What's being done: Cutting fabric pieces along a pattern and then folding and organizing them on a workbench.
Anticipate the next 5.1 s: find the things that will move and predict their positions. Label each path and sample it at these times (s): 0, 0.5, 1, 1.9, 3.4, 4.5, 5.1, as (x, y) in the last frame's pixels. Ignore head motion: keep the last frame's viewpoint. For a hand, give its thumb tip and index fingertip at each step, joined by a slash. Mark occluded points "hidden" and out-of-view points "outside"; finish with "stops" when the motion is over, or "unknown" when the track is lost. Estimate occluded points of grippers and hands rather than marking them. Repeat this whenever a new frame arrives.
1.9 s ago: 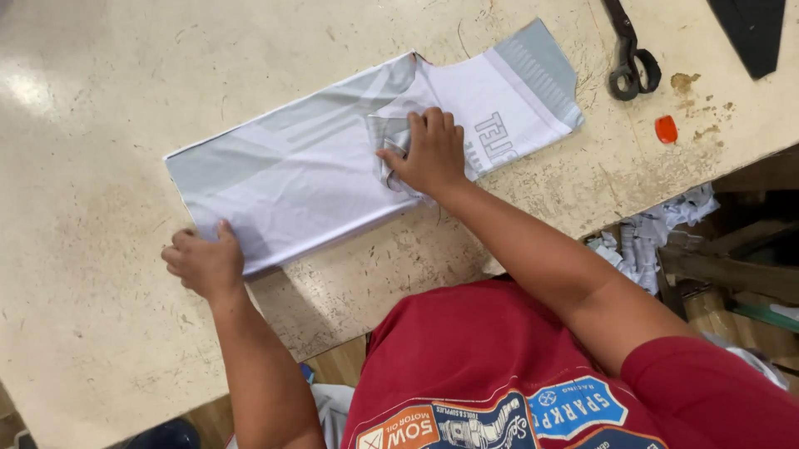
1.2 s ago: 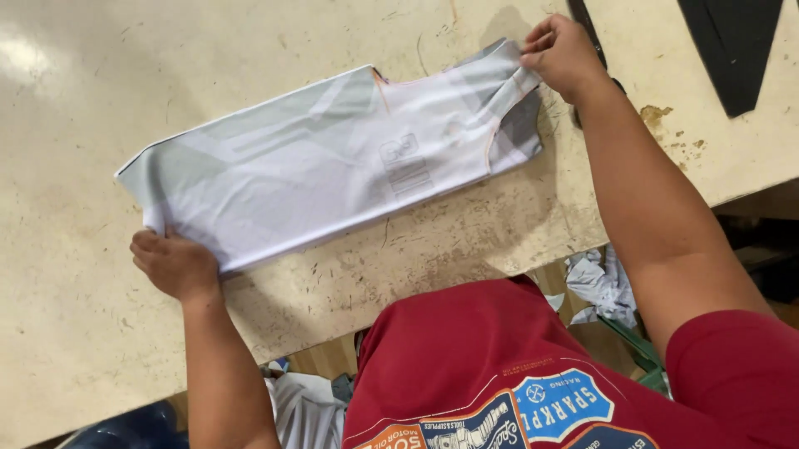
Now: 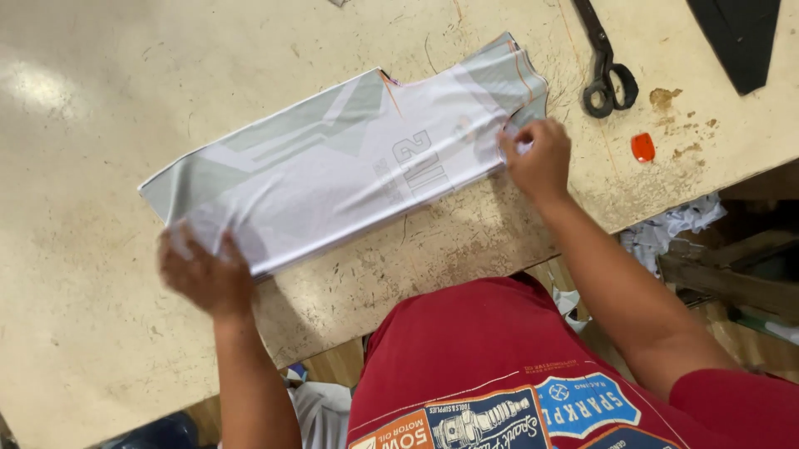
white and grey printed jersey fabric panels: (346, 156) (345, 169) (350, 156) (343, 171) (351, 183) (370, 165) (392, 159)
left hand: (232, 228)/(190, 223) (270, 233)/(229, 212) (204, 256)/(193, 267) (480, 185)/(474, 171) (523, 186)/(500, 174) (224, 262)/(188, 253) (231, 262)/(226, 262)
right hand: (501, 137)/(521, 138) (465, 181)/(475, 134) (530, 113)/(543, 120) (536, 146)/(544, 130) (518, 63)/(533, 70) (532, 85)/(553, 64) (568, 71)/(582, 53)

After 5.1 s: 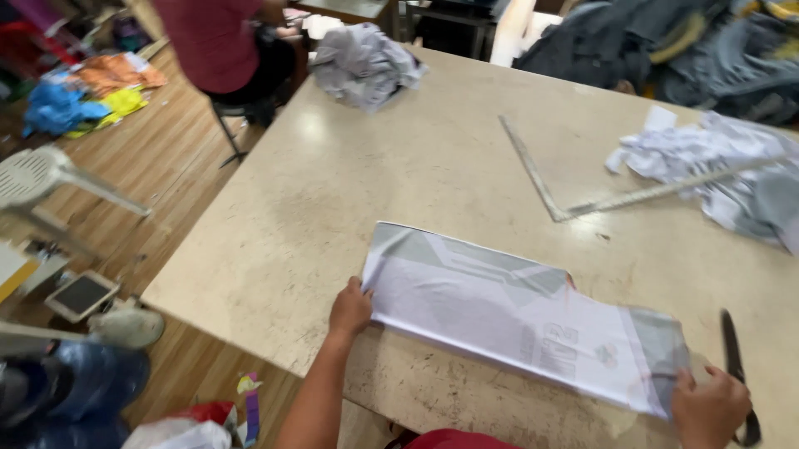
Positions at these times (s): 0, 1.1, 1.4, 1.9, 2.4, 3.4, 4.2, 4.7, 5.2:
white and grey printed jersey fabric panels: (518, 322) (490, 315) (487, 317) (486, 319) (481, 318) (477, 316) (480, 315) (482, 312) (473, 311)
left hand: (368, 293)/(362, 291) (357, 285)/(346, 274) (372, 257)/(360, 249) (369, 256)/(360, 245) (349, 277)/(326, 259) (343, 283)/(319, 284) (328, 289)/(320, 278) (341, 272)/(336, 271) (360, 240)/(362, 230)
right hand: (690, 372)/(707, 369) (653, 366)/(680, 369) (655, 370)/(680, 370) (653, 368)/(683, 372) (656, 381)/(684, 378) (627, 355)/(648, 364) (636, 334)/(651, 329) (631, 324)/(656, 328) (632, 332)/(643, 322)

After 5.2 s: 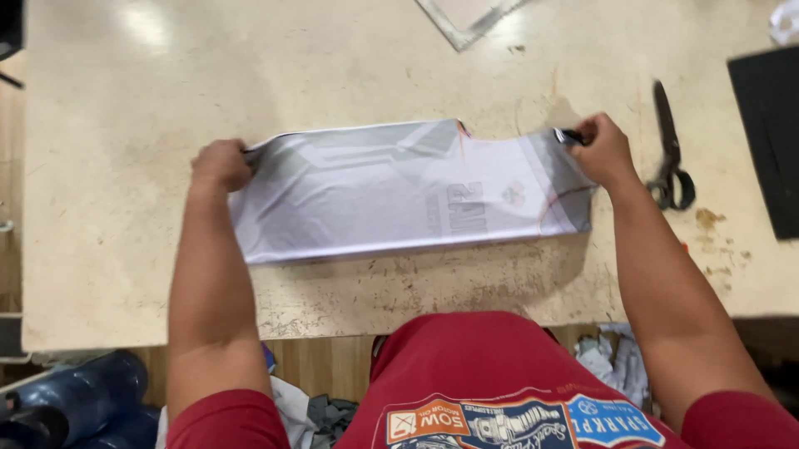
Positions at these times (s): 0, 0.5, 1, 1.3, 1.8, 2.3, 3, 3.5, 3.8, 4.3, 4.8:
white and grey printed jersey fabric panels: (406, 193) (395, 198) (399, 196) (394, 190) (420, 188) (426, 192) (404, 195) (454, 193) (455, 191) (472, 187) (483, 188)
left hand: (249, 166)/(246, 151) (283, 178)/(266, 171) (291, 177)/(274, 174) (446, 220)/(428, 206) (559, 232)/(564, 223) (569, 232)/(568, 228) (246, 201)/(219, 199) (293, 216)/(260, 217) (286, 215)/(273, 220) (353, 184)/(333, 183) (418, 210)/(387, 195)
right hand: (569, 150)/(579, 134) (550, 173)/(561, 164) (612, 198)/(614, 200) (563, 225)/(584, 223) (593, 236)/(609, 197) (585, 221)/(600, 199) (574, 182)/(581, 182) (640, 179)/(653, 176) (641, 182)/(654, 176) (619, 187)/(635, 175) (545, 178)/(547, 150)

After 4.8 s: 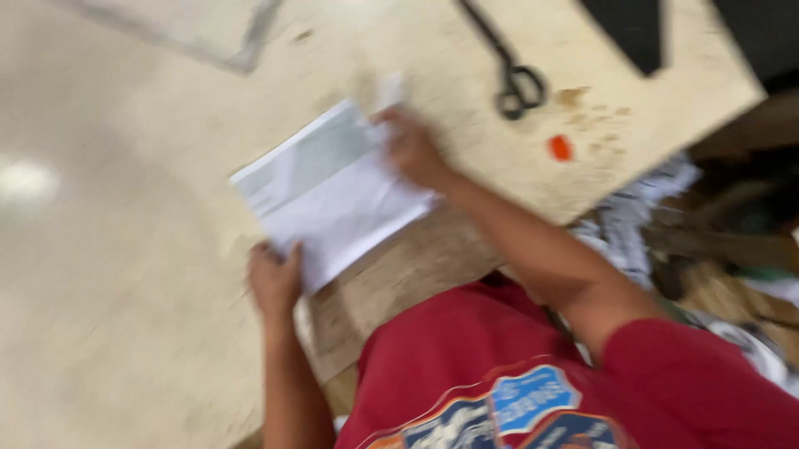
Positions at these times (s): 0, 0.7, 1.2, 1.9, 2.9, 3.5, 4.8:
white and grey printed jersey fabric panels: (335, 193) (331, 182) (328, 197) (317, 199) (351, 188) stops
left hand: (294, 246)/(261, 248) (328, 208)/(318, 201) (277, 199)/(275, 195) (283, 264)/(276, 260) (388, 246)/(370, 237) (307, 229)/(314, 226) (304, 270)/(295, 267)
right hand: (376, 157)/(362, 128) (358, 187)/(368, 171) (333, 217)/(346, 186) (375, 186)/(384, 182) (471, 162)/(479, 149) (413, 197)/(420, 190) (377, 211)/(370, 199)

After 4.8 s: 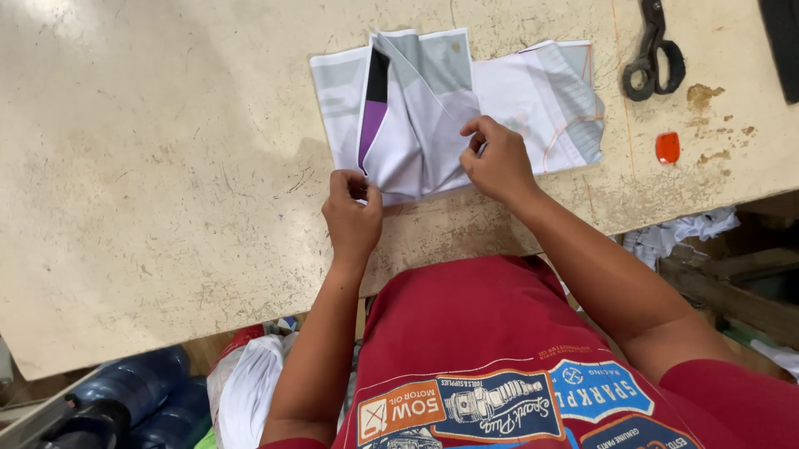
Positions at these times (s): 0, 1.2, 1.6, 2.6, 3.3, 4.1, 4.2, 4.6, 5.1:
left hand: (373, 187)/(365, 180) (416, 112)/(407, 101) (343, 146)/(344, 147) (325, 162)/(321, 153) (378, 118)/(380, 117) (398, 179)/(406, 147) (388, 181)/(392, 159) (339, 182)/(334, 182) (415, 207)/(412, 193)
right hand: (467, 153)/(464, 137) (444, 180)/(447, 149) (458, 180)/(462, 162) (471, 116)/(485, 115) (421, 149)/(431, 150) (435, 142)/(446, 126) (416, 166)/(419, 144) (492, 128)/(486, 118) (459, 139)/(465, 103)

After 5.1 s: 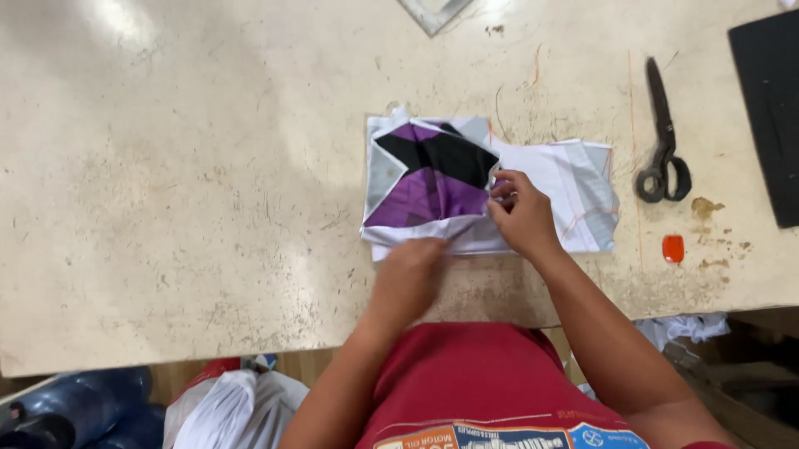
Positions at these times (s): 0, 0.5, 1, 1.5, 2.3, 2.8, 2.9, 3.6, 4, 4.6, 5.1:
white and grey printed jersey fabric panels: (487, 190) (484, 180) (480, 183) (477, 186) (472, 183) (476, 186) (474, 186) (484, 183) (485, 185) (453, 180) (479, 180)
left hand: (438, 259)/(438, 246) (419, 220)/(416, 216) (430, 235)/(415, 220) (428, 196)/(418, 204) (395, 211)/(383, 199) (387, 192)/(381, 199) (393, 206)/(384, 202) (472, 226)/(455, 211) (423, 210)/(377, 198) (331, 215)/(321, 221) (372, 224)/(337, 215)
right hand: (487, 205)/(497, 175) (437, 233)/(440, 190) (495, 192)/(503, 177) (435, 214)/(437, 213) (458, 198)/(468, 185) (477, 194)/(477, 178) (469, 196)/(460, 187) (555, 187)/(572, 178) (564, 193)/(593, 180) (577, 184)/(592, 175) (648, 177)/(666, 165)

